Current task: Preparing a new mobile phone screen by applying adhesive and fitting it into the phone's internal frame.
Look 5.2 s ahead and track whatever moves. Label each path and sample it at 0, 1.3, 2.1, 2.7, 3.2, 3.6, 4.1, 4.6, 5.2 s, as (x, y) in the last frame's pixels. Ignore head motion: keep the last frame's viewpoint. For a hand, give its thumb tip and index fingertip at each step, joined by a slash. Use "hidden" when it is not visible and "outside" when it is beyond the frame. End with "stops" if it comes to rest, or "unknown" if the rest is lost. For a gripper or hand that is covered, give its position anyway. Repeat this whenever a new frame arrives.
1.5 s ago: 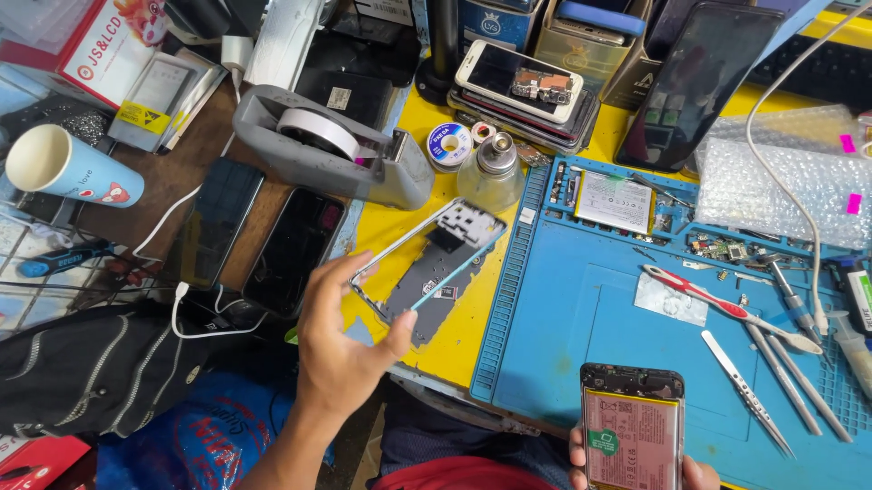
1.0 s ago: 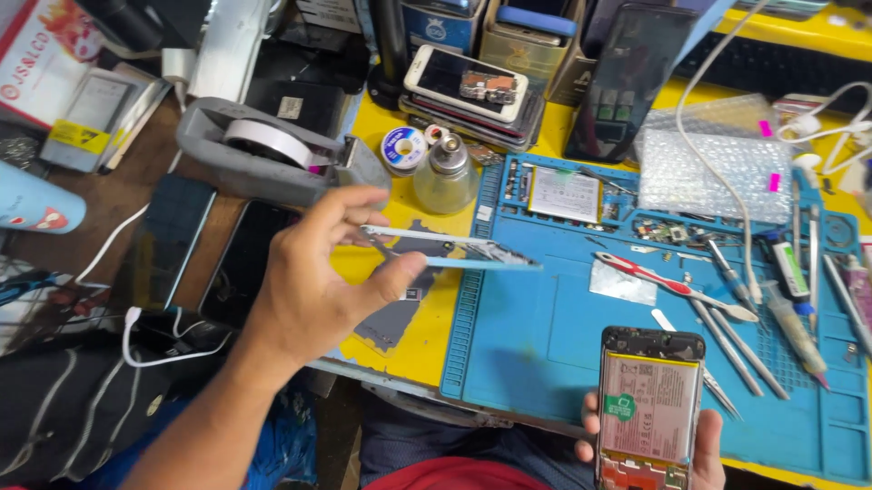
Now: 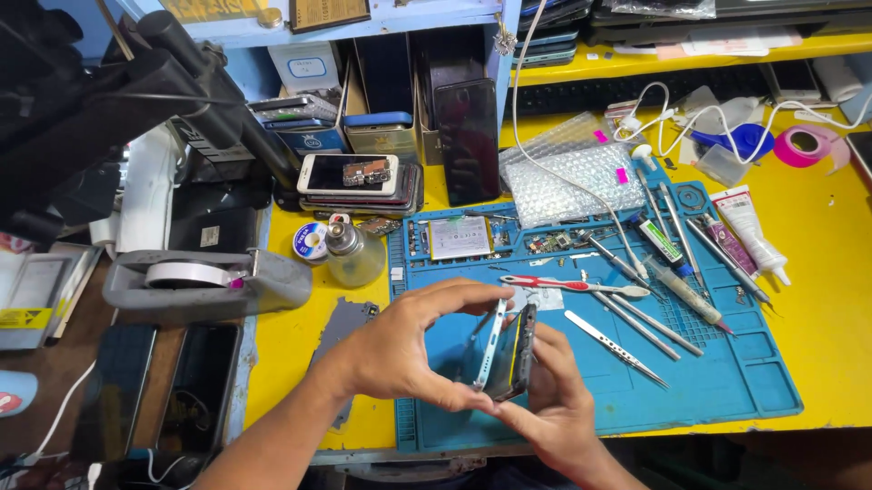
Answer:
light blue phone housing frame: (486, 347) (513, 357) (489, 368) (495, 370) (502, 371) (497, 375) (490, 373) (487, 375) (480, 373)
black phone screen assembly with pink battery: (518, 355) (522, 364) (501, 374) (506, 376) (511, 378) (505, 381) (497, 378) (493, 378) (487, 379)
left hand: (482, 404)/(511, 296) (507, 401)/(519, 344) (493, 395)/(490, 354) (503, 407)/(498, 345) (514, 433)/(512, 334) (496, 415)/(501, 342) (481, 410)/(487, 341) (479, 411)/(482, 344) (489, 397)/(480, 344)
right hand: (494, 406)/(533, 341) (508, 399)/(535, 352) (496, 401)/(509, 366) (499, 411)/(516, 365) (504, 429)/(524, 368) (497, 417)/(518, 372) (494, 414)/(511, 369) (492, 419)/(508, 369) (488, 409)/(503, 370)

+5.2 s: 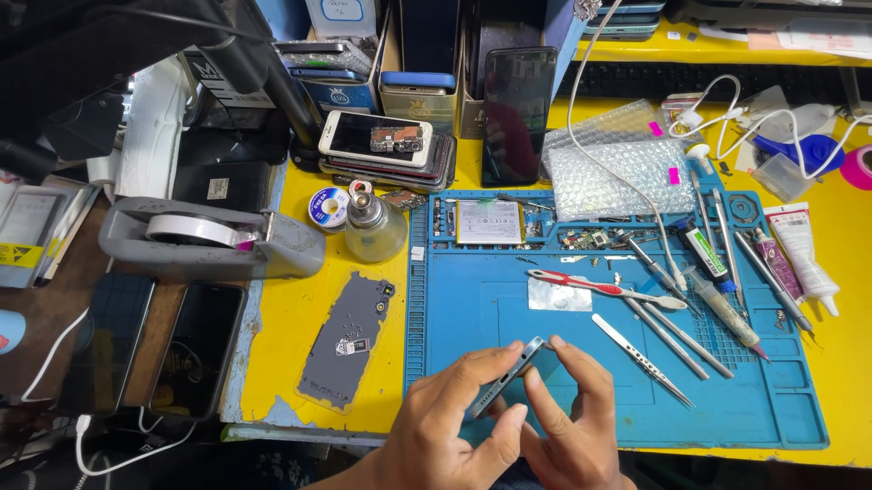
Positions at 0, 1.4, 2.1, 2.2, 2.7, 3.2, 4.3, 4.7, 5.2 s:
light blue phone housing frame: (505, 377) (522, 410) (528, 410) (529, 410) (529, 411) (530, 400) (537, 393) (576, 366) (589, 377)
black phone screen assembly with pink battery: (512, 384) (526, 418) (528, 415) (528, 415) (529, 416) (531, 405) (538, 399) (576, 374) (589, 383)
left hand: (518, 407)/(514, 349) (538, 421)/(535, 400) (550, 410)/(546, 396) (546, 408)/(545, 394) (548, 409)/(551, 396) (541, 406)/(535, 389) (553, 399)/(554, 373) (542, 387)/(548, 356) (556, 389)/(558, 363)
right hand: (503, 410)/(529, 375) (530, 420)/(532, 387) (549, 416)/(542, 381) (547, 418)/(541, 385) (553, 418)/(543, 393) (549, 408)/(538, 376) (548, 397)/(543, 379) (571, 380)/(568, 365) (580, 394)/(582, 370)

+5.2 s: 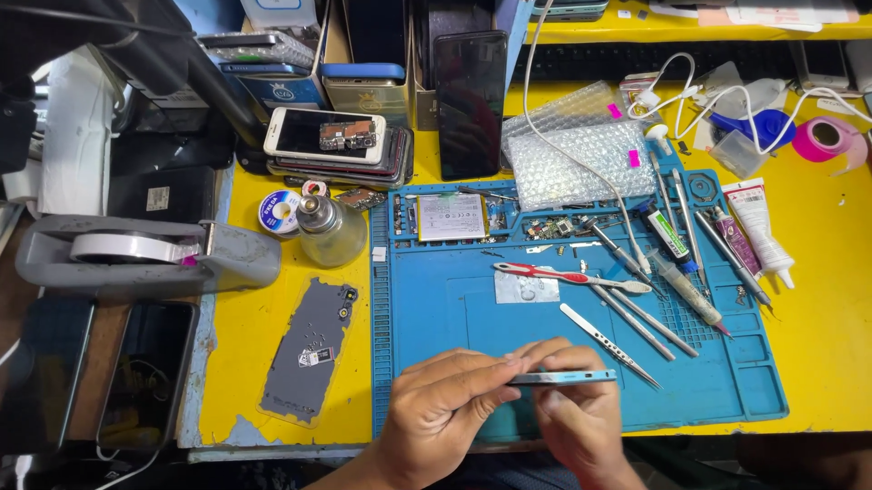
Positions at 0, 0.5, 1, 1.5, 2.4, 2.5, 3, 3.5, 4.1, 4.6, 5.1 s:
light blue phone housing frame: (552, 377) (573, 383) (573, 377) (576, 367) (563, 367) (566, 369) (568, 374) (569, 374) (566, 356) (479, 318) (487, 367)
black phone screen assembly with pink battery: (552, 384) (573, 388) (575, 383) (579, 376) (563, 378) (566, 378) (574, 382) (577, 383) (557, 373) (484, 342) (488, 377)
left hand: (518, 394)/(518, 368) (544, 390)/(551, 370) (547, 381)/(553, 365) (549, 381)/(557, 360) (540, 381)/(540, 358) (541, 382)/(540, 363) (543, 383)/(543, 369) (542, 382)/(543, 368) (497, 376)/(493, 313) (447, 336)/(452, 313) (477, 383)/(485, 360)
right hand: (545, 394)/(546, 368) (553, 394)/(565, 374) (556, 386)/(566, 369) (565, 376)/(579, 362) (575, 378)/(590, 366) (557, 379)/(572, 364) (549, 384)/(556, 367) (549, 382)/(557, 367) (608, 369)/(613, 351) (532, 357)/(537, 337) (513, 395)/(514, 354)

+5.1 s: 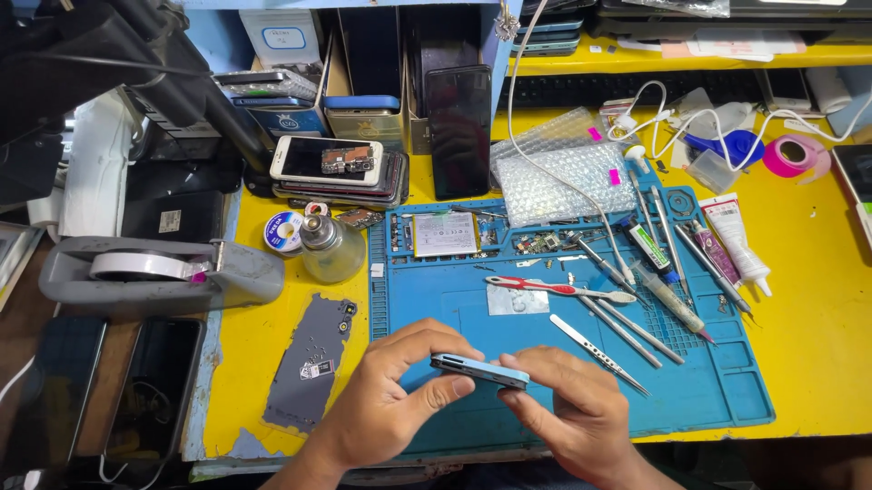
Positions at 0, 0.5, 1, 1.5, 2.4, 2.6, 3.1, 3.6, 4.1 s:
light blue phone housing frame: (480, 369) (507, 385) (515, 397) (517, 408) (522, 415) (514, 398) (505, 397) (513, 408) (506, 407)
black phone screen assembly with pink battery: (481, 378) (505, 395) (514, 405) (513, 416) (518, 422) (511, 407) (506, 407) (513, 416) (506, 415)
left hand: (470, 381)/(477, 361) (475, 398)/(495, 362) (479, 419)/(500, 381) (489, 411)/(506, 393) (501, 419)/(511, 401) (484, 402)/(495, 388) (533, 426)/(530, 385) (533, 434)/(534, 400) (531, 428)/(532, 403)
right hand: (505, 396)/(506, 357) (530, 402)/(529, 371) (533, 404)/(529, 379) (527, 423)/(536, 395) (524, 423)/(517, 401) (521, 425)/(518, 388) (525, 424)/(530, 390) (525, 433)/(526, 396) (530, 433)/(520, 403)

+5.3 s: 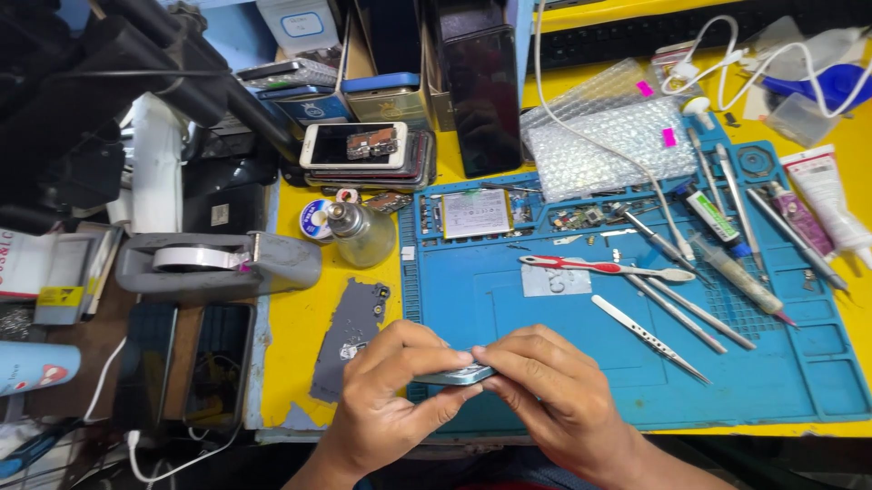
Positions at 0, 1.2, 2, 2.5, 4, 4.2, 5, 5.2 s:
light blue phone housing frame: (461, 376) (436, 384) (439, 367) (445, 354) (561, 367) (571, 373) (581, 375) (581, 376)
black phone screen assembly with pink battery: (461, 382) (437, 391) (442, 372) (447, 360) (562, 374) (578, 381) (593, 381) (593, 381)
left hand: (475, 385)/(463, 358) (455, 377)/(452, 370) (444, 375)/(437, 363) (431, 365)/(425, 353) (545, 378)/(554, 354) (550, 384)/(562, 360) (560, 384)/(574, 363) (560, 384)/(573, 363)
right hand: (486, 383)/(475, 351) (477, 378)/(451, 357) (468, 361)/(456, 334) (485, 357)/(481, 317) (554, 400)/(579, 368) (550, 393)/(580, 370) (556, 383)/(587, 375) (557, 383)/(588, 375)

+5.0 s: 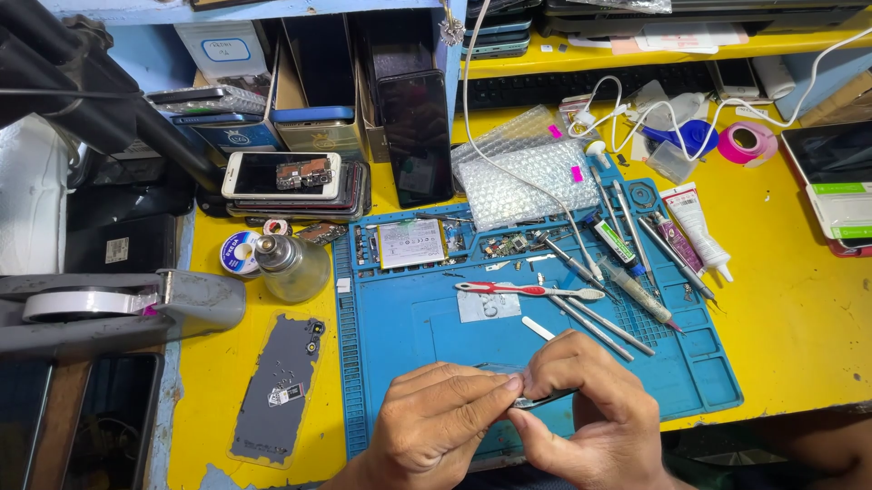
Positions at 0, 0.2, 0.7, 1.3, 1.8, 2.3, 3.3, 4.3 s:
light blue phone housing frame: (525, 399) (524, 399) (524, 401) (541, 380) (543, 388) (546, 393) (537, 371) (482, 373)
black phone screen assembly with pink battery: (535, 403) (535, 403) (533, 405) (543, 386) (543, 394) (546, 398) (536, 379) (480, 388)
left hand: (506, 409)/(518, 387) (506, 409)/(517, 387) (508, 412)/(519, 387) (520, 388)/(523, 366) (521, 387)/(534, 377) (525, 390)/(536, 381) (506, 380)/(500, 347) (450, 409)/(444, 389)
right hand: (503, 408)/(530, 398) (503, 408)/(530, 398) (502, 409)/(530, 401) (544, 393)/(561, 379) (532, 396)/(551, 386) (534, 398)/(549, 388) (579, 385)/(588, 366) (533, 376)/(529, 318)

